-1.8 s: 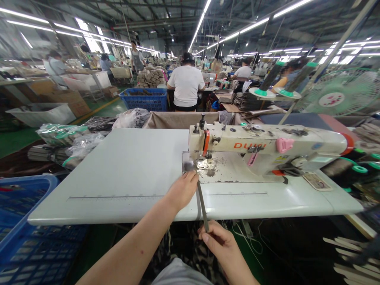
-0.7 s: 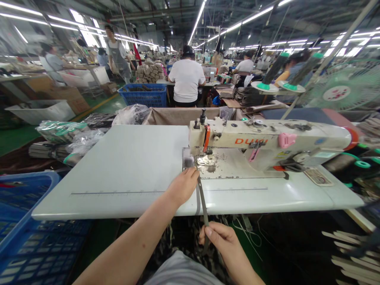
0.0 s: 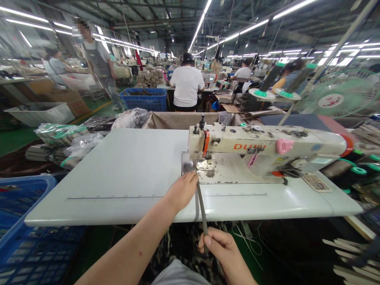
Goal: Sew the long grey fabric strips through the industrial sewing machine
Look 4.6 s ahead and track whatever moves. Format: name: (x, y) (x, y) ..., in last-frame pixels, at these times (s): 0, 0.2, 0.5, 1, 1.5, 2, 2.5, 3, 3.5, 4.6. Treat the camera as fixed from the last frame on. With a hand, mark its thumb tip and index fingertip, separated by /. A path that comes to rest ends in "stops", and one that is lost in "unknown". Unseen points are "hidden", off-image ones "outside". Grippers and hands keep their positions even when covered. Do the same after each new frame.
right hand: (203, 234)/(201, 250) (200, 234)/(199, 241) (200, 230)/(197, 235) (202, 232)/(198, 244) (203, 232)/(199, 247) (202, 235)/(199, 250) (202, 228)/(197, 231) (202, 230)/(198, 243) (202, 232)/(199, 247) (202, 228)/(197, 234)

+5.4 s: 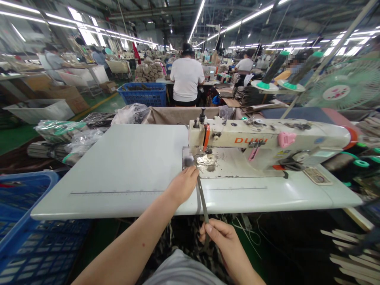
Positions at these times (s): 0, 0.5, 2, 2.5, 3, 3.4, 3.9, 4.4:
right hand: (204, 223)/(201, 235) (205, 223)/(202, 237) (203, 223)/(199, 237) (203, 223)/(200, 239) (200, 228)/(199, 238) (203, 219)/(197, 221) (202, 223)/(199, 235) (203, 224)/(200, 237)

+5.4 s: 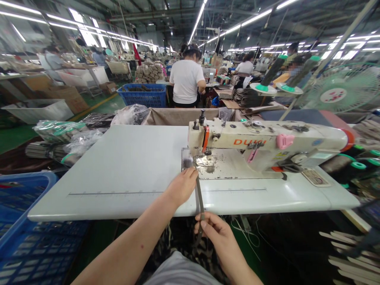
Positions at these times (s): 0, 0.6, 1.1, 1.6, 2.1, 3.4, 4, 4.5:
right hand: (200, 219)/(196, 220) (202, 224)/(198, 237) (202, 225)/(199, 238) (202, 228)/(198, 243) (201, 224)/(197, 230) (203, 226)/(200, 239) (199, 220)/(196, 220) (204, 231)/(200, 235)

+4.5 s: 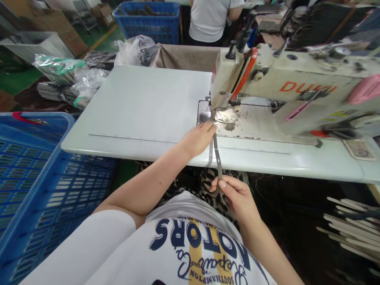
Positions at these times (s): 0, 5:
long grey fabric strip: (218, 157) (214, 147)

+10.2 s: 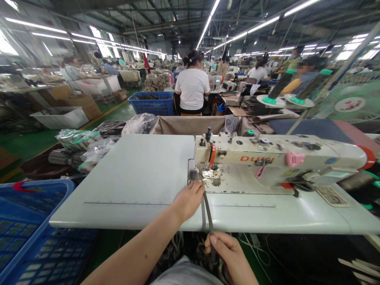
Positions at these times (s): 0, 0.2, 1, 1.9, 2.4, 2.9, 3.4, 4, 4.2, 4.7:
right hand: (209, 234)/(207, 249) (206, 239)/(208, 253) (206, 228)/(202, 236) (207, 235)/(205, 248) (205, 240)/(206, 253) (202, 230)/(200, 232) (205, 233)/(203, 240) (207, 233)/(204, 244) (207, 233)/(205, 245) (205, 237)/(205, 250)

